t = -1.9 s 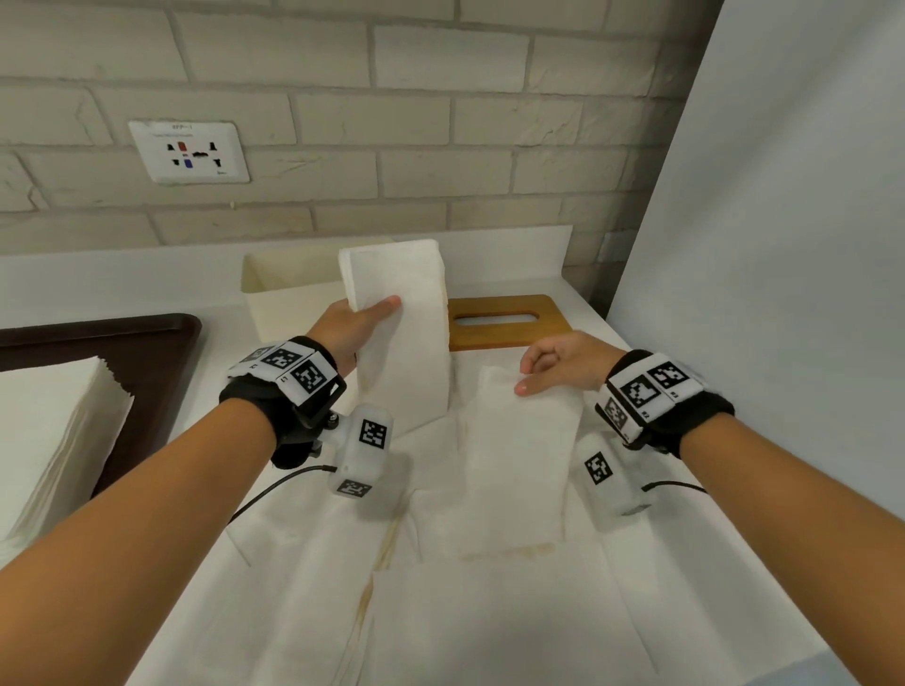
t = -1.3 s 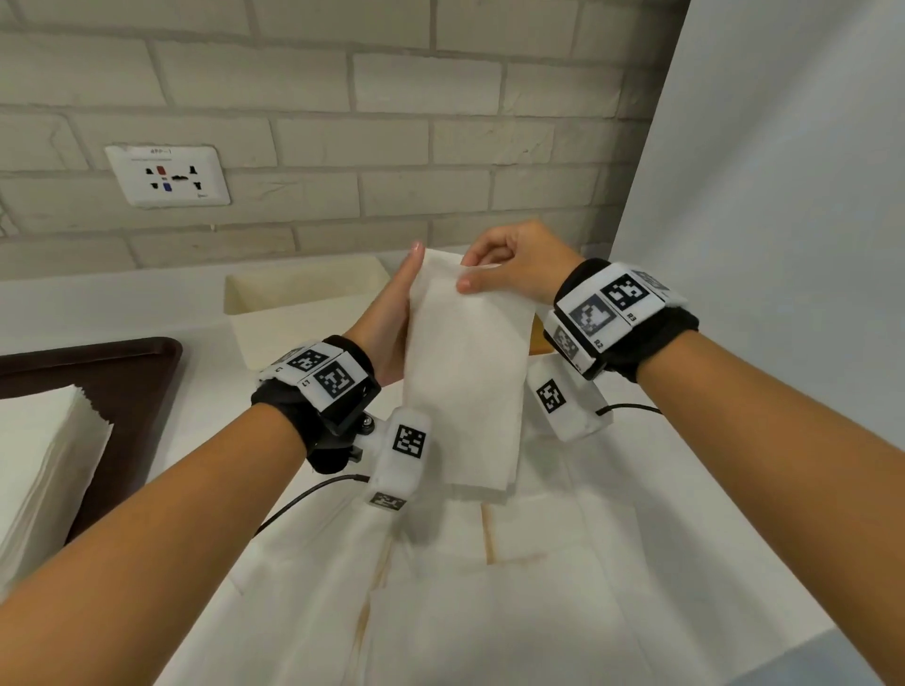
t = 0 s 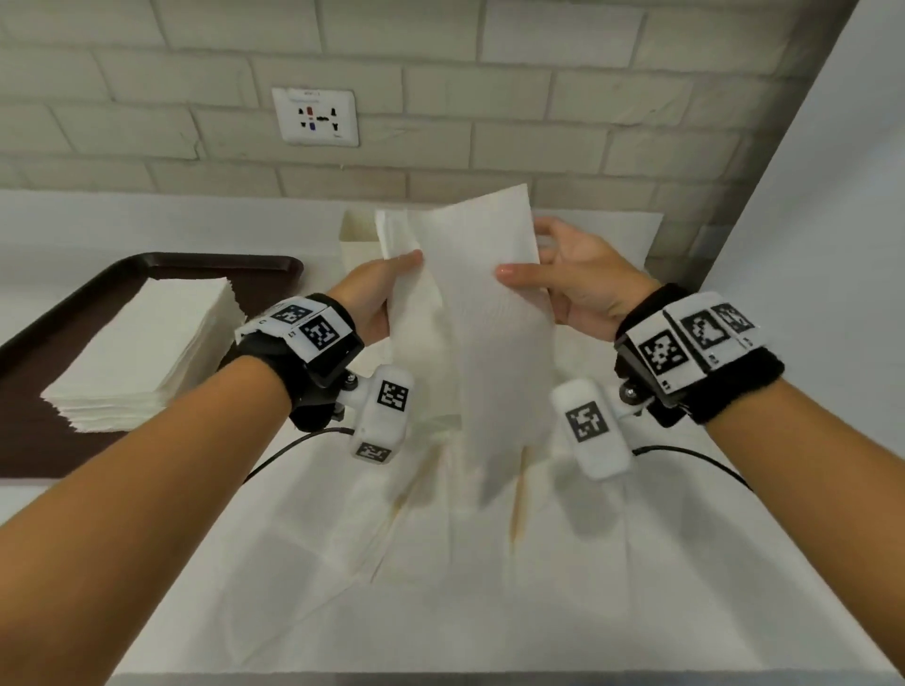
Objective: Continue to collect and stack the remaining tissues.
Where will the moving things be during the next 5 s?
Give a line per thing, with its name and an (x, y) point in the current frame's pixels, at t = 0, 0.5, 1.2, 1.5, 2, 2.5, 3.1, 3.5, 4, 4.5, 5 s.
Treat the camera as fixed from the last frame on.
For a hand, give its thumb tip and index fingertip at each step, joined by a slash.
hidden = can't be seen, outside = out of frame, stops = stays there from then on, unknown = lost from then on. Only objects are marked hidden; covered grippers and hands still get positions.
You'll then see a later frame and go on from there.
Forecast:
stack of white tissues: (421, 322) (488, 317) (446, 291) (448, 292) (463, 301) (504, 320) (546, 334) (554, 357) (566, 338) (574, 318) (578, 318)
white folded tissue: hidden hidden (547, 389) (545, 362) (512, 292) hidden hidden hidden hidden hidden hidden
left hand: (422, 263)/(443, 267) (494, 283)/(497, 276) (443, 270)/(440, 264) (432, 248)/(438, 257) (476, 233)/(504, 247) (498, 294)/(498, 288) (492, 321)/(494, 305) (509, 355)/(516, 335) (528, 347)/(524, 329) (530, 317)/(526, 303) (533, 328)/(522, 310)
right hand: (497, 274)/(500, 231) (500, 267)/(528, 244) (563, 368)/(584, 374) (556, 353)/(575, 342) (508, 269)/(507, 256) (518, 277)/(544, 207) (596, 340)/(600, 324) (585, 352)/(602, 347) (597, 342)/(607, 336) (609, 320)/(613, 318) (618, 336)/(622, 324)

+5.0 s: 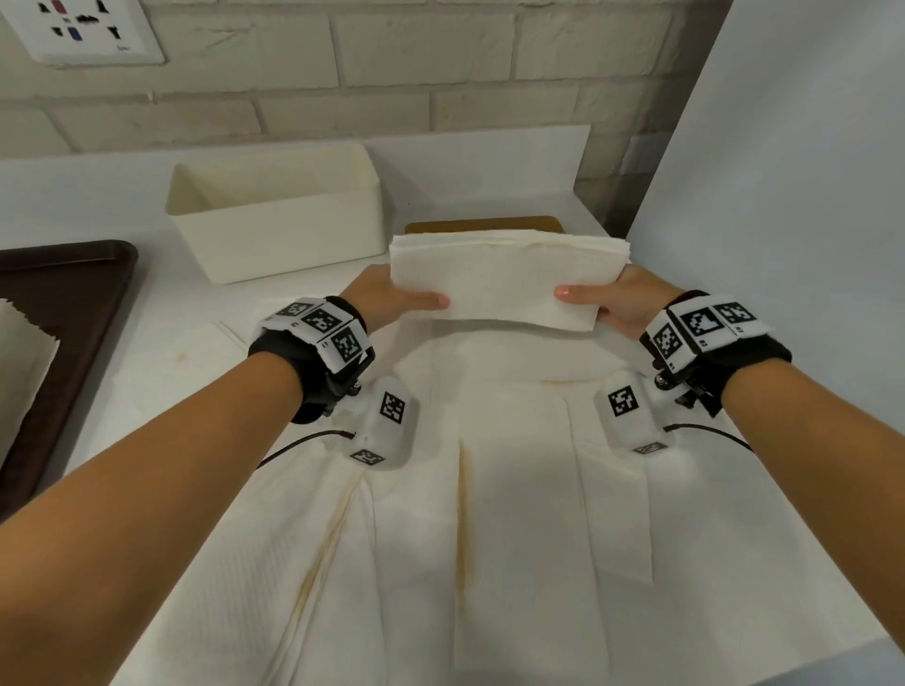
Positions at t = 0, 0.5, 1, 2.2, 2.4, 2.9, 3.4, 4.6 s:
stack of white tissues: (506, 280) (504, 289) (505, 298) (546, 261) (562, 227) (533, 263) (534, 294) (533, 289)
left hand: (453, 304)/(437, 278) (455, 303)/(449, 276) (453, 317)/(444, 289) (535, 236)/(529, 201) (551, 236)/(515, 202) (470, 259)/(462, 236) (485, 309)/(476, 280) (484, 292)/(474, 276)
right hand: (555, 296)/(557, 277) (546, 296)/(549, 278) (547, 308)/(556, 289) (538, 257)/(546, 231) (546, 212)/(560, 207) (584, 294)/(589, 267) (578, 311)/(591, 288) (575, 295)/(577, 277)

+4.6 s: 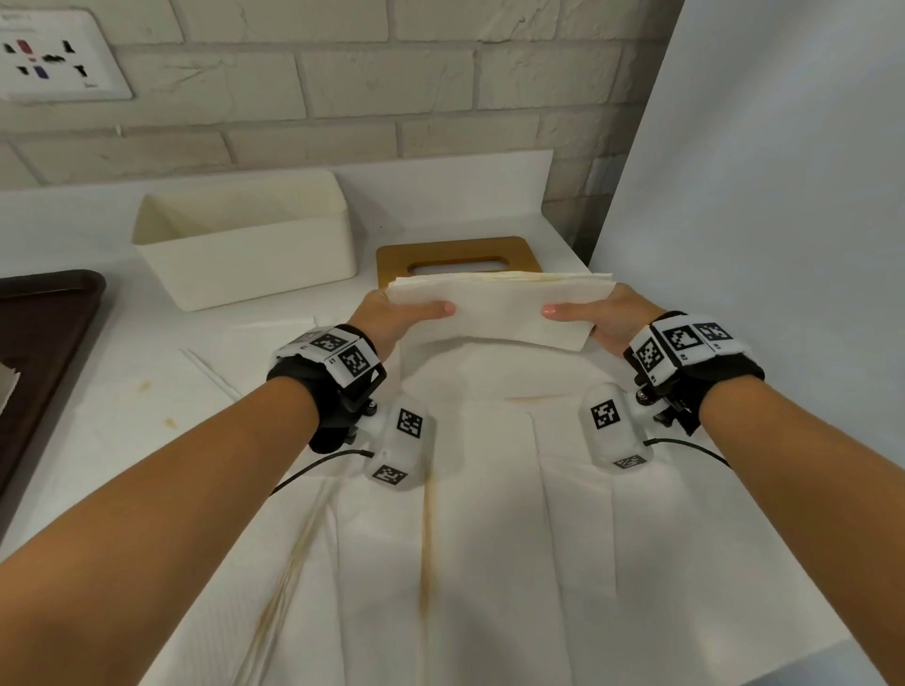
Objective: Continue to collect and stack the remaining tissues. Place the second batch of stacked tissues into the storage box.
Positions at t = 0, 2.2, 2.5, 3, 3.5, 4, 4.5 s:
stack of white tissues with a stained edge: (492, 545) (492, 545) (492, 545) (492, 545) (345, 396) (190, 441) (234, 365)
white folded tissue: hidden hidden hidden hidden hidden (330, 382) (317, 276)
left hand: (449, 312)/(441, 297) (203, 202)/(172, 212) (336, 272)/(332, 284) (435, 410)/(419, 406) (330, 340)/(331, 345) (160, 383)/(178, 382) (230, 300)/(255, 301)
right hand: (535, 313)/(541, 296) (319, 177)/(336, 162) (468, 319)/(468, 313) (499, 453)/(508, 439) (388, 299)/(404, 312) (359, 357)/(361, 349) (318, 245)/(311, 223)

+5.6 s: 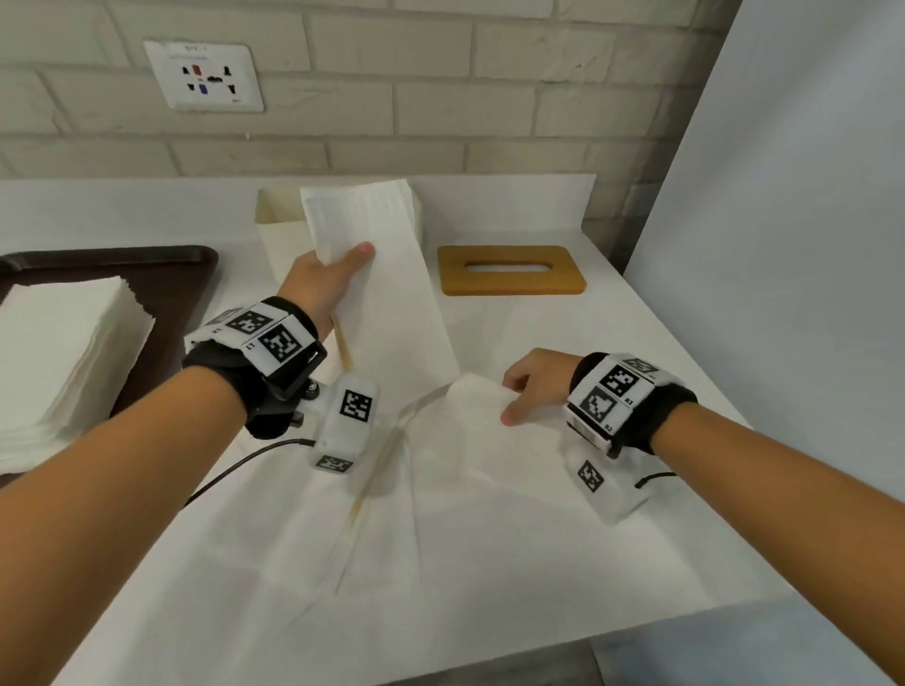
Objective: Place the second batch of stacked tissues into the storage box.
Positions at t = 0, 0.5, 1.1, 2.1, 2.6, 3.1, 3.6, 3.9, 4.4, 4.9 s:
stack of white tissues with a stained edge: (385, 300) (462, 338) (449, 316) (359, 297) (364, 299) (347, 293) (377, 295) (392, 304) (368, 301) (423, 269)
white folded tissue: (502, 431) (482, 330) hidden hidden hidden hidden hidden hidden hidden hidden
white folded tissue: hidden hidden hidden (498, 411) (498, 384) (534, 369) (543, 424) (537, 425) (530, 333) (455, 246)
left hand: (370, 240)/(366, 247) (448, 255)/(479, 260) (429, 270)/(420, 273) (344, 251)/(342, 254) (345, 257)/(348, 260) (328, 249)/(332, 253) (362, 252)/(365, 255) (378, 258)/(379, 264) (347, 252)/(352, 259) (428, 233)/(443, 249)
right hand: (499, 418)/(510, 408) (491, 254)/(482, 271) (473, 315)/(479, 323) (530, 375)/(537, 360) (506, 343)/(515, 320) (574, 288)/(587, 258) (546, 367)/(552, 341) (508, 384)/(511, 376) (549, 299)/(557, 304) (446, 250)/(459, 254)

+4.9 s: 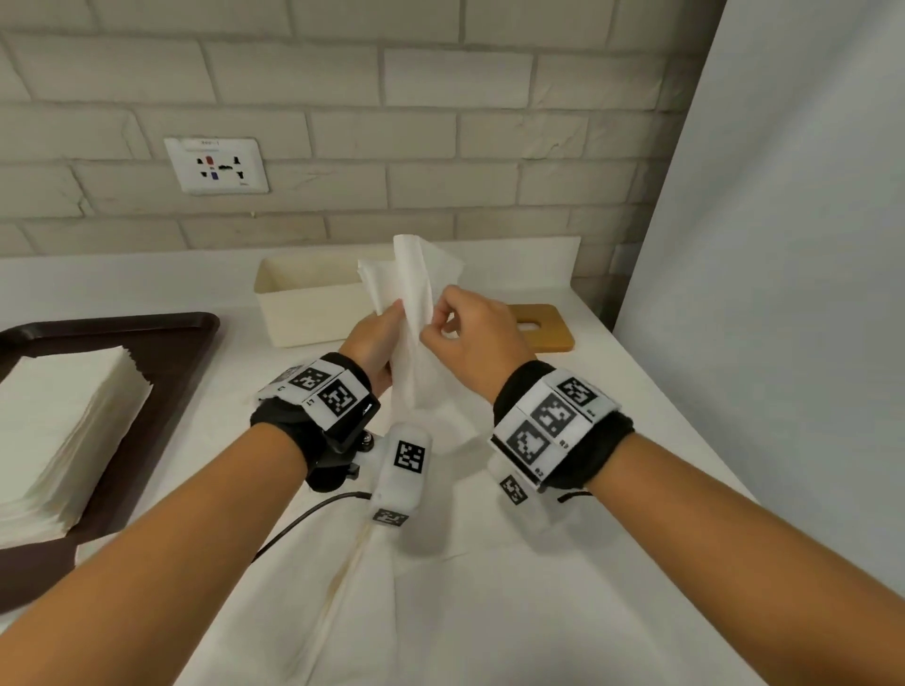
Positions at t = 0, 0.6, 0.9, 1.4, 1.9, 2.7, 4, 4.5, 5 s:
stack of white tissues with a stained edge: (403, 339) (392, 374) (415, 403) (411, 410) (415, 401) (417, 348) (349, 358) (355, 351) (354, 335)
white folded tissue: (431, 318) (537, 367) (516, 390) (526, 388) (526, 388) (526, 388) (475, 342) (458, 387) (446, 268)
left hand: (411, 303)/(427, 316) (377, 312)/(387, 327) (394, 328)/(405, 344) (389, 347)/(403, 355) (394, 337)/(408, 345) (405, 298)/(436, 315) (325, 313)/(341, 315) (330, 305)/(347, 310) (329, 288)/(351, 299)
right hand: (424, 322)/(437, 325) (540, 296)/(547, 297) (524, 331)/(534, 331) (557, 409)/(589, 402) (574, 391)/(578, 378) (412, 387)/(423, 385) (488, 326)/(491, 331) (469, 390)/(470, 359) (458, 272)/(453, 250)

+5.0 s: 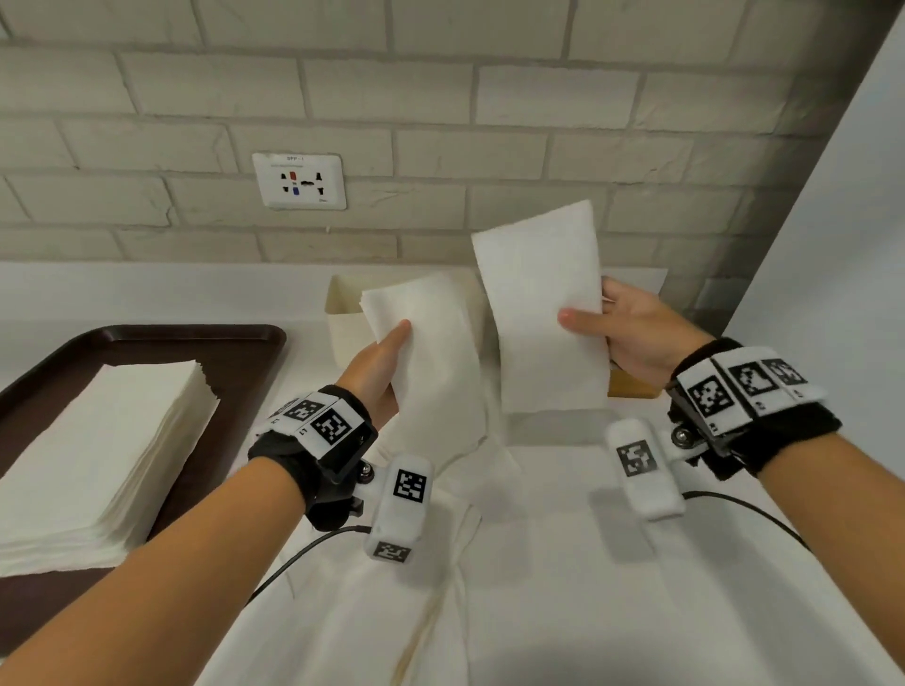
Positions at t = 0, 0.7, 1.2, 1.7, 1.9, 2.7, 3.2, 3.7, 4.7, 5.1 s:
stack of white tissues with a stained edge: (431, 371) (536, 388) (550, 390) (567, 491) (565, 489) (563, 464) (595, 349) (581, 407) (630, 388) (618, 461)
left hand: (411, 320)/(430, 331) (536, 346)/(532, 346) (495, 378)/(487, 354) (529, 527)/(523, 475) (539, 512)/(510, 464) (527, 478)/(514, 444) (540, 442)/(517, 417) (528, 454)/(524, 407) (554, 408)/(555, 366) (558, 477)/(561, 440)
right hand: (558, 314)/(552, 288) (537, 374)/(542, 355) (623, 417)/(623, 389) (648, 511)/(632, 463) (633, 499)/(628, 477) (623, 463)/(627, 436) (640, 307)/(638, 283) (583, 396)/(590, 367) (687, 398)/(677, 373) (672, 481)/(664, 447)

